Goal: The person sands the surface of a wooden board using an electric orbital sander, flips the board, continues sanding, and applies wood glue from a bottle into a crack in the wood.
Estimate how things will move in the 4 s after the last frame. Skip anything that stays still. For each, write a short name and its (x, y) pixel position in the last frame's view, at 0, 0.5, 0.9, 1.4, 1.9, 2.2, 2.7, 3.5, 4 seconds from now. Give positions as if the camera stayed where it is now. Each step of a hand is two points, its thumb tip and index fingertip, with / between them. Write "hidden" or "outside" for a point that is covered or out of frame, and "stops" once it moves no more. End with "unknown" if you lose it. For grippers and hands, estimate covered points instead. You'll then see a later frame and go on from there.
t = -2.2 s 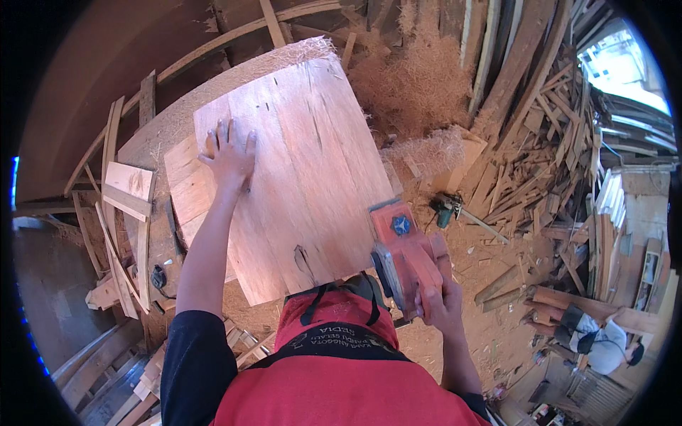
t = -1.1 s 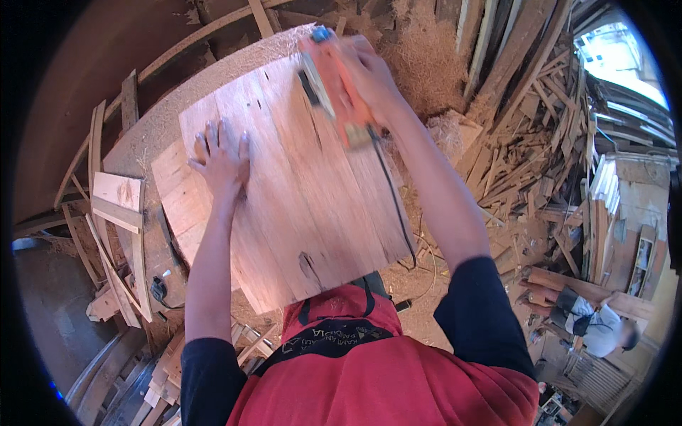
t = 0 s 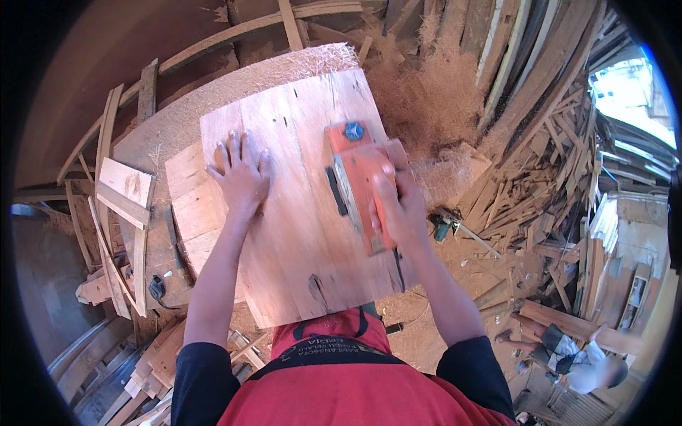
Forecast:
orange electric hand planer: (364, 185) (327, 82) (383, 266) (385, 295) (326, 151) (308, 80) (381, 321) (306, 167) (289, 100)
left hand: (263, 155)/(242, 134) (267, 155)/(244, 134) (235, 154)/(223, 136) (234, 158)/(222, 138) (239, 163)/(225, 143) (244, 161)/(232, 140) (224, 155)/(221, 135) (229, 165)/(223, 144) (231, 163)/(226, 146)
right hand: (376, 177)/(370, 189) (325, 40)/(326, 54) (413, 269)/(395, 266) (400, 326)/(394, 326) (337, 123)/(335, 145) (310, 36)/(309, 50) (394, 360)/(390, 346) (313, 146)/(312, 174) (277, 76)/(286, 85)

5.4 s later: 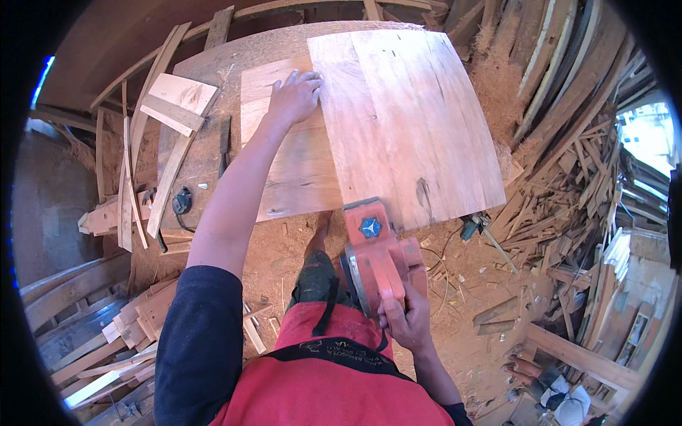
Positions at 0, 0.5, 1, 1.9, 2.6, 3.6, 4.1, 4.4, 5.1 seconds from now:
orange electric hand planer: (379, 261) (349, 170) (345, 149) (318, 44) (406, 270) (354, 89) (340, 44) (346, 37) (426, 255)
left hand: (315, 91)/(318, 79) (302, 93)/(315, 82) (368, 244)/(374, 244) (368, 253)/(373, 252) (324, 214)/(348, 214) (351, 230)/(354, 224) (351, 235)/(354, 229) (349, 234)/(351, 229) unknown
right hand: (387, 295)/(383, 296) (354, 169)/(351, 183) (355, 144)/(351, 160) (321, 12)/(323, 31) (424, 303)/(414, 302) (366, 63)/(362, 95) (342, 13)/(338, 38) (348, 5)/(346, 27) (442, 289)/(432, 291)

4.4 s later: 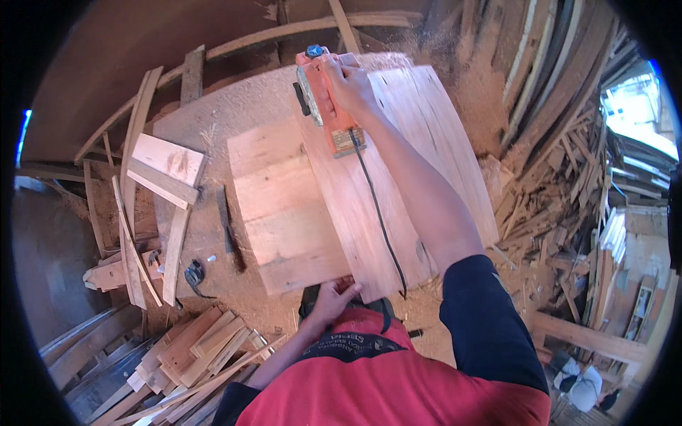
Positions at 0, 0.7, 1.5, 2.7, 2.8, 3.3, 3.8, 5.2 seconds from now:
orange electric hand planer: (328, 99) (427, 306) (372, 160) (445, 303) (443, 298) (412, 207) (367, 117) (441, 219)
right hand: (327, 63)/(326, 84) (444, 334)/(436, 334) (380, 132)/(374, 161) (466, 330)/(453, 327) (462, 326)/(451, 326) (431, 208)/(420, 222) (375, 84)/(370, 113) (460, 233)/(448, 237)

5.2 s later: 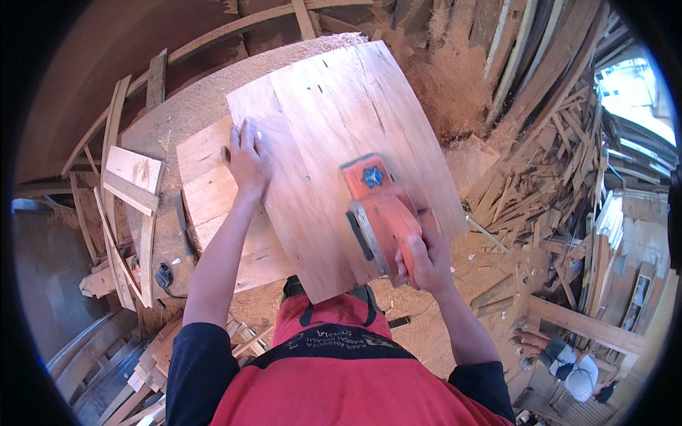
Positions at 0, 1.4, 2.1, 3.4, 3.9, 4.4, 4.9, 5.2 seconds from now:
orange electric hand planer: (386, 218) (429, 289) (350, 121) (379, 260) (311, 136) (293, 90) (383, 304) (358, 269)
left hand: (258, 136)/(246, 121) (258, 132)/(247, 117) (260, 141)/(249, 126) (240, 136)/(233, 122) (243, 141)/(238, 127) (243, 143)/(237, 127) (241, 136)/(235, 121) (238, 140)/(235, 126)
right hand: (407, 235)/(396, 238) (451, 321)/(442, 302) (359, 98)/(354, 124) (401, 281)/(391, 282) (313, 108)/(315, 136) (284, 54)/(288, 68) (404, 336)/(397, 333) (379, 292)/(374, 293)

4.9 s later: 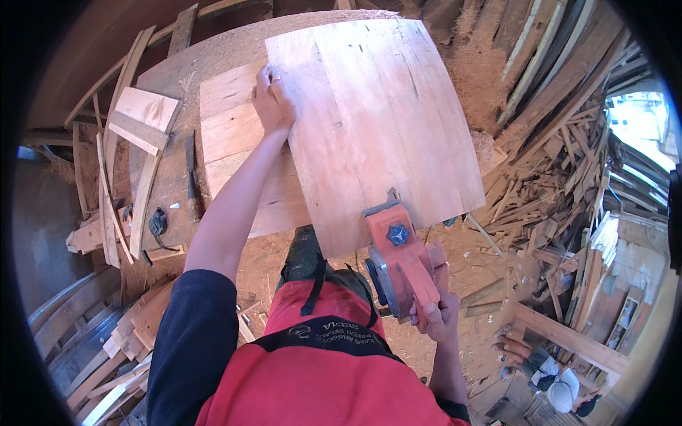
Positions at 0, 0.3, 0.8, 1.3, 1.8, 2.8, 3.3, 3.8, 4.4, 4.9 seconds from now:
orange electric hand planer: (404, 263) (385, 218) (330, 83) (320, 40) (379, 269) (323, 142) (302, 72) (301, 66) (347, 248) (295, 110)
large glued wooden board with a dark knot: (375, 130) (374, 126) (369, 117) (376, 124) (376, 129) (377, 121) (377, 124) stops
left hand: (275, 78)/(271, 64) (273, 80)/(270, 69) (272, 86)/(269, 74) (268, 81)/(273, 72) (281, 81)/(280, 68) (328, 249)/(328, 251) (339, 249)/(339, 257) (314, 241)/(331, 238) (308, 239)/(324, 231) (327, 242)/(328, 233)
right hand: (424, 298)/(415, 297) (407, 243)/(398, 248) (342, 57)/(339, 87) (328, 9)/(326, 26) (397, 300)/(389, 301) (336, 132)/(335, 152) (309, 41)/(309, 67) (305, 29)/(295, 43) (371, 268)/(363, 271) (299, 78)/(303, 110)

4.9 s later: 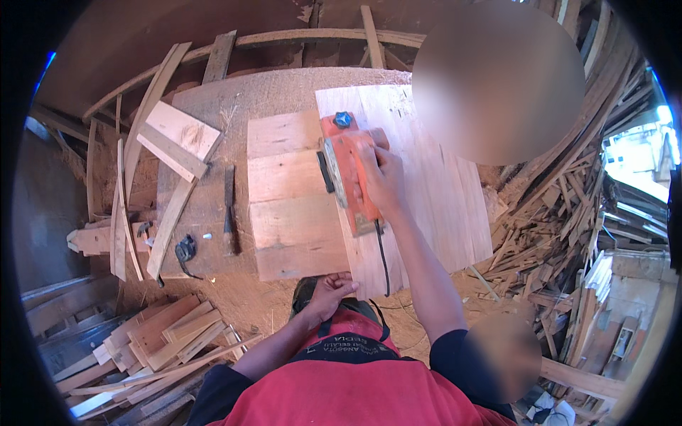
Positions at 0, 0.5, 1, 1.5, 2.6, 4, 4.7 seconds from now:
orange electric hand planer: (353, 171) (346, 99) (430, 300) (419, 208) (454, 294) (437, 159) (457, 215)
left hand: (354, 286)/(354, 278) (350, 290)/(351, 285) (326, 129)/(318, 116) (332, 133)/(325, 120) (337, 132)/(332, 118) (343, 137)/(337, 119) (358, 136)/(345, 117)
right hand: (362, 144)/(357, 172) (351, 68)/(346, 83) (449, 323)/(436, 321) (431, 204)/(420, 218) (468, 316)/(458, 310) (452, 142)/(436, 145) (469, 221)/(458, 226)

